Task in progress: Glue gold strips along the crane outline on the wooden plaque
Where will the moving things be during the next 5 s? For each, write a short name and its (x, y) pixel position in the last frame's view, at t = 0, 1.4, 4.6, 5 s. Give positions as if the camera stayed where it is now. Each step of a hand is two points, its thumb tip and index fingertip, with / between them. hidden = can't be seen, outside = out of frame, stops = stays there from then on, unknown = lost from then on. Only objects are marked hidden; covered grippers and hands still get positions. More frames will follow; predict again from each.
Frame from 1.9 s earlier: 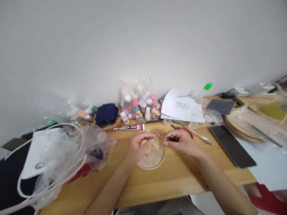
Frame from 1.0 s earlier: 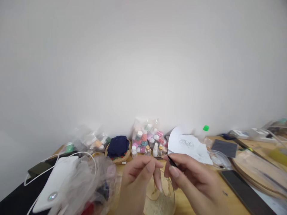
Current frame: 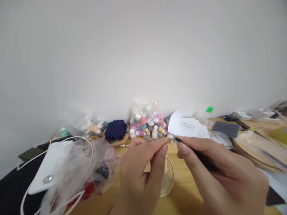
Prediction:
black tweezers: (196, 153) (195, 158) (187, 180) (189, 183)
left hand: (164, 150)/(175, 142) (164, 151)/(171, 150) (157, 175)/(174, 184) unknown
right hand: (179, 145)/(175, 142) (178, 155)/(169, 148) (185, 184)/(186, 186) (185, 187)/(184, 189)

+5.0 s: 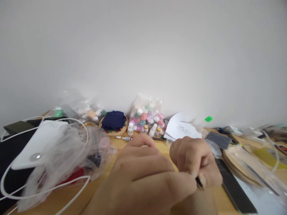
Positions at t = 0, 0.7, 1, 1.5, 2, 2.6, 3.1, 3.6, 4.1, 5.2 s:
black tweezers: (199, 181) (199, 161) (188, 145) (169, 155) (149, 156) (161, 151) (158, 150) (156, 154) (156, 155) (158, 152)
round wooden crane plaque: (154, 167) (154, 167) (154, 167) (154, 167) (154, 167) (150, 168) (145, 169) (142, 175) stops
thin gold strip: hidden (191, 166) hidden hidden hidden (148, 146) (146, 147) (147, 151) (148, 154) (149, 154)
right hand: (197, 184)/(191, 186) (193, 172)/(186, 166) (187, 144)/(185, 149) (162, 152)/(164, 159) (140, 156)/(140, 158) (156, 149)/(153, 149) (157, 151)/(155, 151) (153, 154)/(153, 157) (152, 157)/(151, 158) (151, 149)/(159, 157)

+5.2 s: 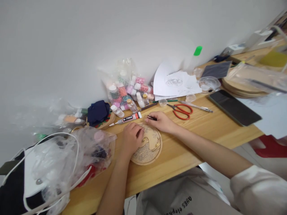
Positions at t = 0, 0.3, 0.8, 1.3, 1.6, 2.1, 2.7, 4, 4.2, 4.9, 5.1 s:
black tweezers: (152, 118) (152, 118) (155, 113) (154, 114) (154, 113) (155, 114) (156, 113) stops
thin gold strip: (144, 124) (144, 124) (145, 121) (144, 121) (144, 121) (145, 121) (145, 121) (145, 120) (143, 119) stops
left hand: (143, 128)/(143, 132) (142, 128)/(142, 132) (141, 128)/(142, 132) (142, 128)/(142, 131) (141, 127)/(142, 131) (142, 128)/(142, 132) (142, 128)/(142, 132) (142, 127)/(142, 131) (139, 125)/(140, 128) (135, 123)/(135, 124) (135, 123)/(135, 124)
right hand: (144, 120)/(154, 122) (144, 120)/(154, 123) (147, 113)/(153, 119) (145, 115)/(152, 121) (145, 115)/(149, 120) (145, 115)/(154, 119) (146, 115)/(151, 118) (149, 112)/(152, 115) stops

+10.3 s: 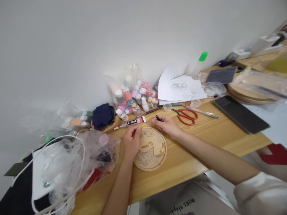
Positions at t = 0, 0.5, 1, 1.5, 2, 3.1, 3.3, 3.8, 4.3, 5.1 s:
right hand: (150, 121)/(156, 124) (149, 120)/(154, 124) (151, 118)/(154, 122) (155, 115)/(160, 120) (152, 120)/(159, 125) (154, 131)/(156, 132) (155, 131)/(156, 132) (155, 131)/(156, 132) (155, 130)/(156, 131) (153, 128)/(157, 131)

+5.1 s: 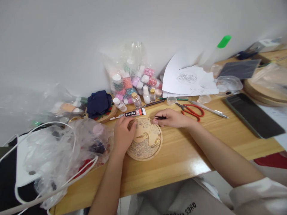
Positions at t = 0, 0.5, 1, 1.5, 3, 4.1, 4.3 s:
thin gold strip: (145, 120) (145, 120) (145, 120) (145, 121) (145, 120) (150, 128) (150, 128)
left hand: (135, 122)/(135, 120) (135, 122)/(135, 120) (135, 122)/(135, 120) (134, 122)/(136, 120) (136, 121)/(136, 123) (144, 138)/(147, 138) (144, 139)/(148, 138)

